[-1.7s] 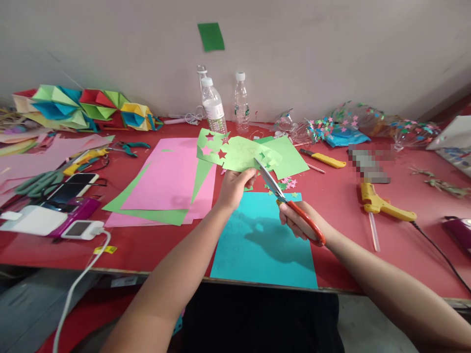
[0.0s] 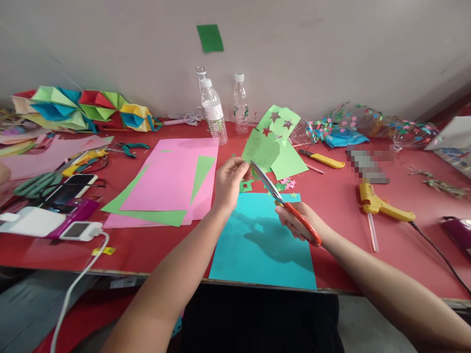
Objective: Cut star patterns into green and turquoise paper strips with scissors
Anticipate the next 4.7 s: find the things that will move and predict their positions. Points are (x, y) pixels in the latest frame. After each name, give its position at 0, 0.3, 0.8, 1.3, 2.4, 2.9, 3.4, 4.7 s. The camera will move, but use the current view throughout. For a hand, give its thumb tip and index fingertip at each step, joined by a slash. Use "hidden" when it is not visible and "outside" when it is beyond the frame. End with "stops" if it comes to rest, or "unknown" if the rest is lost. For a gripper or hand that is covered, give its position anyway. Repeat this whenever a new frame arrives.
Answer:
light green paper strip with star cutouts: (267, 142) (270, 147) (272, 148) (276, 149) (273, 153) (270, 149) (275, 156) (261, 147)
left hand: (247, 163)/(247, 169) (248, 165)/(246, 173) (249, 166)/(248, 173) (248, 164)/(249, 169) (247, 165)/(247, 171) (250, 167)/(247, 177) stops

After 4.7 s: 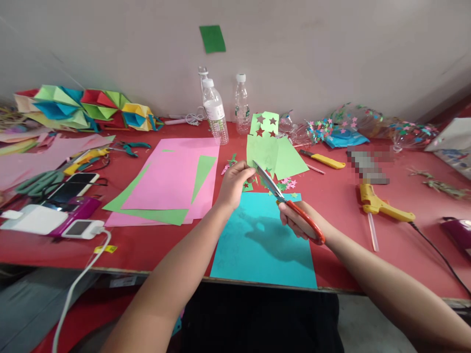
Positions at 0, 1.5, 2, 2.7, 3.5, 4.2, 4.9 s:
light green paper strip with star cutouts: (263, 147) (272, 142) (282, 165) (280, 178) stops
left hand: (253, 169)/(249, 178) (255, 168)/(255, 174) (248, 162)/(249, 167) stops

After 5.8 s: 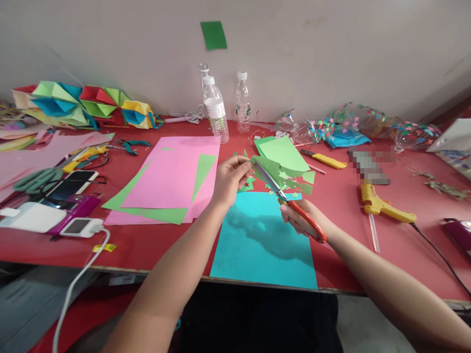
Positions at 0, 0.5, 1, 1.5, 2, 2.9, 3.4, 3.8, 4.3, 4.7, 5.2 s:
red-handled scissors: (287, 200) (289, 200) (288, 200) (287, 200) (287, 201) (285, 202) (285, 201) (286, 200) (285, 200) (308, 181) (330, 174)
light green paper strip with star cutouts: (282, 176) (281, 180) (280, 180) (276, 181) (276, 182) (283, 165) (283, 164) (283, 164) (281, 164) (283, 174) (300, 174)
left hand: (252, 163)/(251, 167) (253, 165)/(251, 169) (252, 163)/(252, 167) (251, 164)/(250, 169) (251, 165)/(250, 169) (254, 167)/(253, 171) (255, 167)/(253, 173) (254, 167)/(252, 173) (253, 167)/(252, 172) (268, 177)/(266, 183) (275, 186)/(272, 192)
right hand: (275, 208)/(288, 221) (277, 207)/(292, 222) (274, 206)/(290, 221) (274, 207)/(291, 221) (272, 208)/(291, 220) (275, 206)/(286, 225) (274, 204)/(287, 223) (274, 204)/(289, 221) (273, 205)/(289, 221) (288, 189)/(299, 209) (306, 179)/(309, 197)

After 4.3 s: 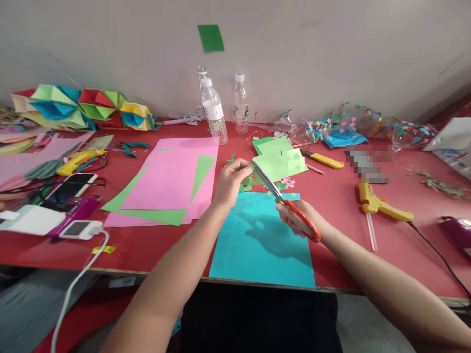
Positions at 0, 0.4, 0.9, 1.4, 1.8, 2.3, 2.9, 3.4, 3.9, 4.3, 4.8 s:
red-handled scissors: (283, 200) (306, 181) (327, 174) (323, 174) (310, 179) (303, 182) (288, 198) stops
light green paper strip with star cutouts: (278, 165) (281, 175) (297, 174) (291, 174) (288, 180) (276, 170) (239, 150) (248, 151) stops
left hand: (251, 168)/(250, 173) (266, 178)/(264, 183) (273, 187)/(270, 192) (273, 187)/(272, 188) (289, 193)/(283, 188) (276, 181)/(274, 192) (246, 160)/(245, 168) (254, 166)/(253, 172) (255, 166)/(251, 174) (255, 166)/(255, 173) (257, 167)/(256, 177)
right hand: (271, 205)/(287, 220) (286, 189)/(297, 209) (304, 179)/(306, 197) (301, 179)/(305, 197) (292, 189)/(300, 202) (286, 191)/(291, 199) (274, 204)/(297, 209) (275, 205)/(293, 215) (275, 205)/(288, 216) (275, 204)/(288, 217) (273, 201)/(288, 217)

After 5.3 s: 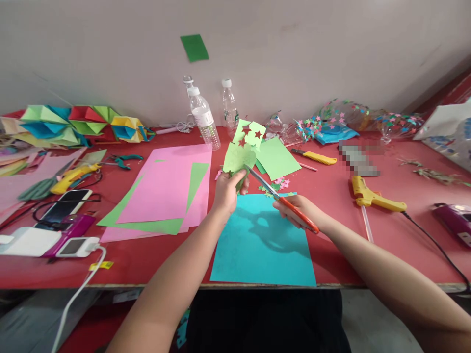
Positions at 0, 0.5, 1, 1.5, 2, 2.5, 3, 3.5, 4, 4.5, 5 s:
right hand: (268, 204)/(286, 216) (269, 204)/(286, 216) (270, 208)/(283, 220) (268, 207)/(286, 219) (269, 208)/(287, 218) (269, 208)/(288, 219) (269, 205)/(283, 219) (267, 204)/(276, 224) stops

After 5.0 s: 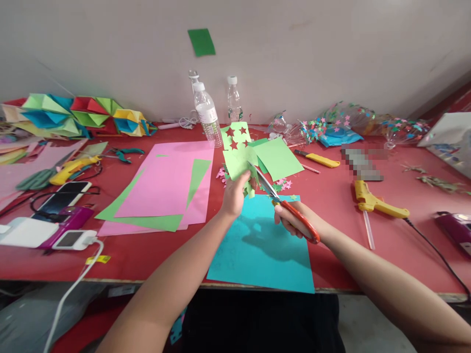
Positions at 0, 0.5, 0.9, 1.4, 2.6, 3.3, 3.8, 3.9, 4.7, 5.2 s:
light green paper strip with star cutouts: (240, 159) (241, 159) (241, 159) (241, 157) (254, 146) (252, 156) (252, 156) (252, 156) (256, 155) (259, 159)
left hand: (248, 170)/(253, 185) (251, 171)/(255, 186) (250, 170)/(255, 187) (248, 170)/(253, 186) (255, 170)/(260, 185) (242, 166)/(242, 170) (244, 167)/(243, 173) (243, 167)/(243, 173) (243, 165)/(241, 172) (244, 165)/(247, 179)

